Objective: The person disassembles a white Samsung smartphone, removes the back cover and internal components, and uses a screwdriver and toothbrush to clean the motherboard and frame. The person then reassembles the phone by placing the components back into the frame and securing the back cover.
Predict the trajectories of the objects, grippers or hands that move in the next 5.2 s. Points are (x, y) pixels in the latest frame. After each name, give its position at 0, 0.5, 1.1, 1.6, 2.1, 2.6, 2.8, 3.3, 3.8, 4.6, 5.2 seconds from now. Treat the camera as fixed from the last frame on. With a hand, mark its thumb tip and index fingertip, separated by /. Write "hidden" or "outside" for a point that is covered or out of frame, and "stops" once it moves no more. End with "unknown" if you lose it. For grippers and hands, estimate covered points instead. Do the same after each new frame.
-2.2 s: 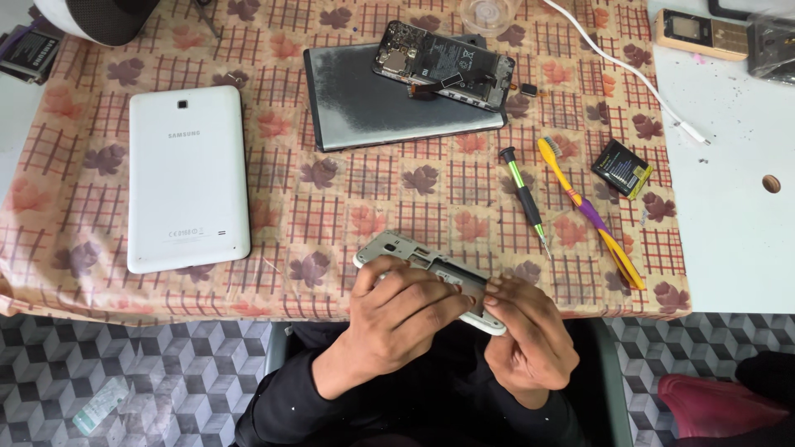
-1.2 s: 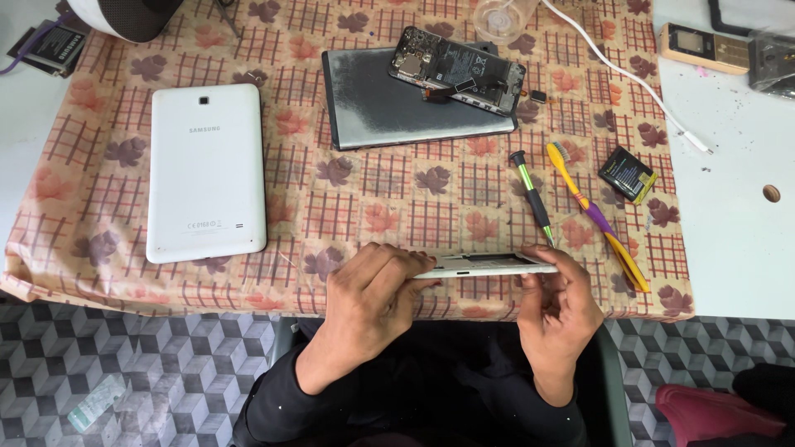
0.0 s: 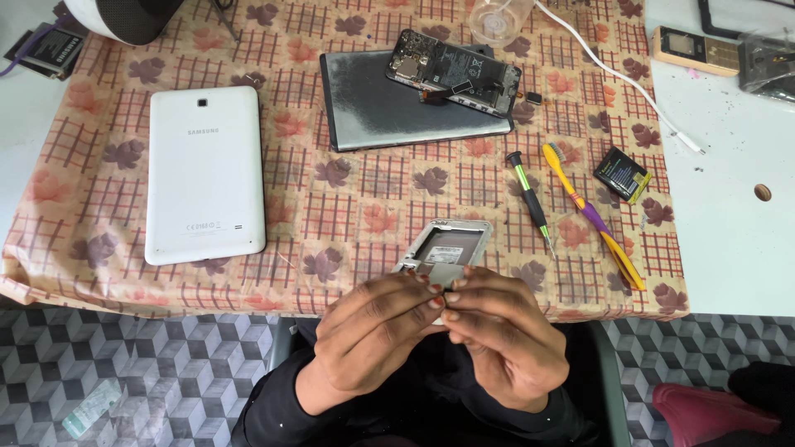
white smartphone without back cover: (440, 266) (455, 262) (455, 271) (439, 276) (447, 251) (467, 265) (469, 267) (439, 260) (439, 257) (443, 256) (417, 249)
green and black screwdriver: (530, 201) (530, 201) (530, 201) (530, 201) (530, 201) (530, 201) (530, 201) (530, 201) (537, 152) (540, 156) (541, 158)
left hand: (447, 323)/(432, 298) (463, 321)/(455, 289) (455, 325)/(454, 303) (451, 333)/(460, 314) (428, 281)/(443, 259) (416, 272)/(424, 264) (412, 289)/(421, 274) (425, 301)/(417, 271) (429, 292)/(440, 250) (439, 292)/(424, 218) (430, 288)/(433, 234)
right hand: (448, 326)/(450, 309) (472, 307)/(480, 293) (490, 324)/(499, 312) (468, 331)/(472, 336) (514, 280)/(517, 286) (537, 281)/(544, 276) (540, 280)/(546, 276) (541, 278)/(517, 256) (533, 180)/(568, 76) (522, 178)/(577, 121) (525, 179)/(584, 116)

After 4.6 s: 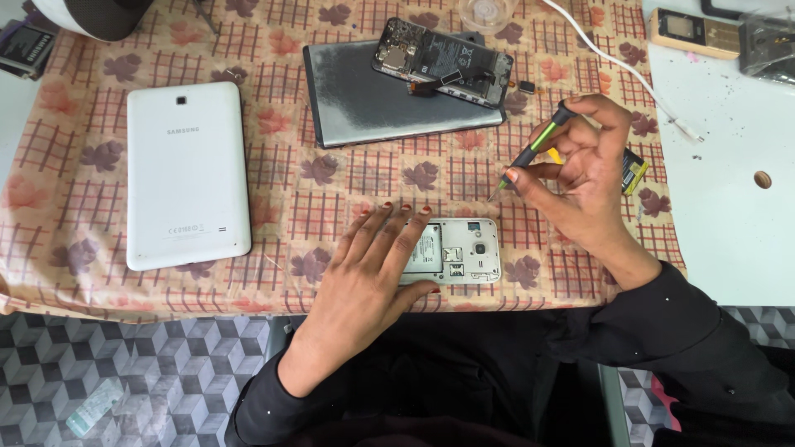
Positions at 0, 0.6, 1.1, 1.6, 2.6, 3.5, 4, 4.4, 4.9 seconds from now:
white smartphone without back cover: (437, 251) (411, 244) (423, 252) stops
green and black screwdriver: (534, 147) (535, 149) (529, 157) (528, 162) (521, 190) (518, 183) (512, 179) (526, 195) (525, 194)
left hand: (435, 287)/(418, 213) (425, 284)/(427, 229) (442, 293)/(450, 254) stops
right hand: (517, 169)/(572, 110) (520, 171)/(579, 104) (515, 180)/(571, 114) (515, 186)/(569, 118) (513, 203)/(548, 160) (503, 192)/(551, 149) (509, 193)/(533, 149) (515, 206)/(555, 166) (513, 195)/(549, 158)

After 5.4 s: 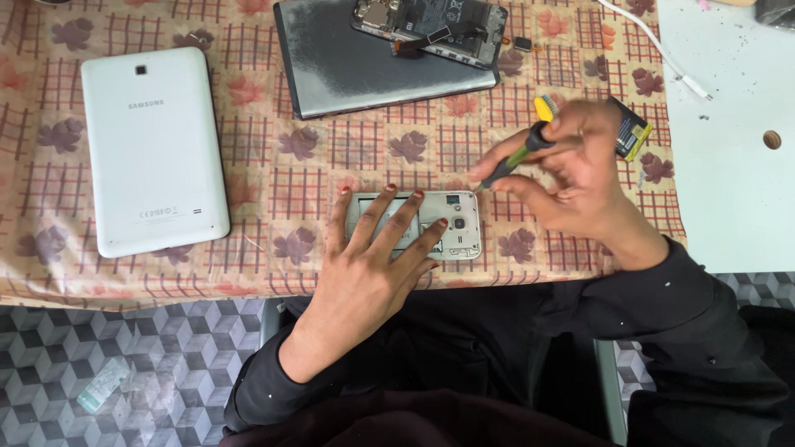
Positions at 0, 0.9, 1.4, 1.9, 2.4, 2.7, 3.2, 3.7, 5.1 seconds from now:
green and black screwdriver: (512, 160) (510, 162) (517, 162) (535, 122) (530, 131) (532, 130) (503, 163) (502, 166) (511, 224)
left hand: (430, 268)/(442, 226) (428, 267)/(440, 225) (430, 271)/(439, 225) (428, 273)/(437, 228) (417, 270)/(434, 228) (408, 258)/(426, 222) stops
right hand: (503, 176)/(542, 129) (510, 176)/(542, 134) (492, 176)/(546, 123) (519, 143)/(584, 70) (522, 161)/(563, 85) (521, 160)/(570, 78) (498, 190)/(530, 104) (497, 194)/(529, 109) (511, 238)/(522, 197)

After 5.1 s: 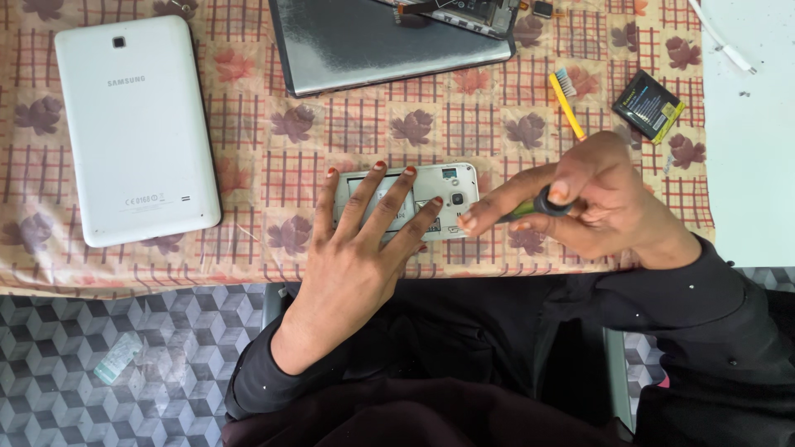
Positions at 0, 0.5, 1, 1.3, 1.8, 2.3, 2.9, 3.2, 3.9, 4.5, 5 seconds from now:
white smartphone without back cover: (407, 202) (408, 202) (405, 204) (408, 203) (409, 203) (419, 200) (455, 206) stops
green and black screwdriver: (522, 210) (529, 194) (517, 178) (571, 100) (567, 84) (573, 82) (522, 178) (518, 180) (516, 181) (509, 204) (510, 220)
left hand: (412, 244)/(436, 205) (410, 244)/(436, 206) (412, 245)/(435, 205) (416, 244)/(437, 206) (390, 247)/(385, 186) (402, 246)/(389, 175) (440, 257)/(433, 180) (441, 257)/(435, 184) (442, 255)/(438, 192) (440, 255)/(436, 196) (439, 254)/(437, 201)
right hand: (521, 224)/(535, 182) (492, 228)/(536, 153) (496, 209)/(549, 142) (549, 117)/(639, 51) (546, 102)/(626, 45) (554, 96)/(640, 39) (494, 202)/(565, 125) (487, 208)/(560, 130) (486, 213)/(557, 136) (496, 240)/(531, 170) (486, 263)/(521, 200)

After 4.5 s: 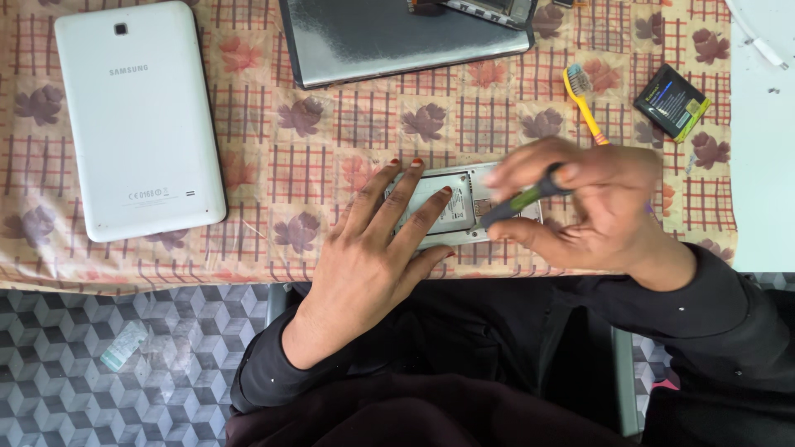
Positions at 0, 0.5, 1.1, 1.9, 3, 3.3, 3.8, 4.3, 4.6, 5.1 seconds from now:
white smartphone without back cover: (466, 205) (465, 202) (461, 202) (460, 201) (458, 201) (452, 200) (408, 183) stops
green and black screwdriver: (520, 202) (522, 219) (515, 222) (507, 217) (508, 221) (625, 90) (583, 92) (557, 111) (562, 113) (545, 133)
left hand: (447, 252)/(445, 192) (446, 251)/(446, 197) (446, 256)/(450, 224) (442, 255)/(448, 227) (439, 257)/(457, 230) (423, 248)/(443, 224) (376, 228)/(393, 204) (386, 233)/(405, 204) (388, 232)/(406, 204) (393, 231)/(406, 205)
right hand: (505, 239)/(546, 168) (495, 262)/(535, 199) (503, 254)/(529, 211) (498, 248)/(520, 193) (495, 241)/(522, 186) (584, 111)/(753, 23) (549, 122)/(654, 41) (526, 132)/(621, 62) (530, 134)/(627, 65) (532, 164)/(572, 103)

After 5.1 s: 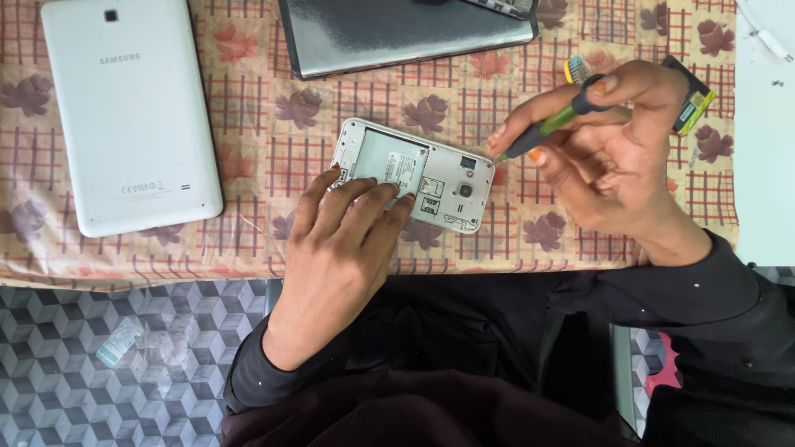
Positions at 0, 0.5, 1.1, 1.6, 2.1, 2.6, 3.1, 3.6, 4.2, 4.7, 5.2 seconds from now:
white smartphone without back cover: (414, 176) (410, 175) (412, 177) (412, 176) (412, 176) (412, 175) (413, 178) (409, 177) (413, 161) stops
green and black screwdriver: (548, 125) (537, 139) (548, 121) (547, 111) (557, 105) (631, 54) (560, 142) (555, 103) (592, 81) (575, 75) (561, 102)
left hand: (393, 225)/(405, 199) (414, 219)/(412, 190) (465, 157)/(470, 149) (475, 161)/(482, 157) (484, 165)/(481, 150) (484, 129)/(489, 114) (472, 197)/(511, 115) (436, 233)/(520, 67) (458, 206)/(535, 60) (480, 209)/(508, 137) (448, 208)/(476, 114)
right hand: (533, 158)/(576, 95) (519, 159)/(581, 103) (536, 143)/(596, 88) (544, 120)/(601, 68) (545, 113)/(627, 49) (614, 76)/(725, 16) (561, 144)/(635, 81) (553, 113)/(621, 67) (584, 83)/(664, 41) (569, 94)/(638, 25) (547, 122)/(624, 42)

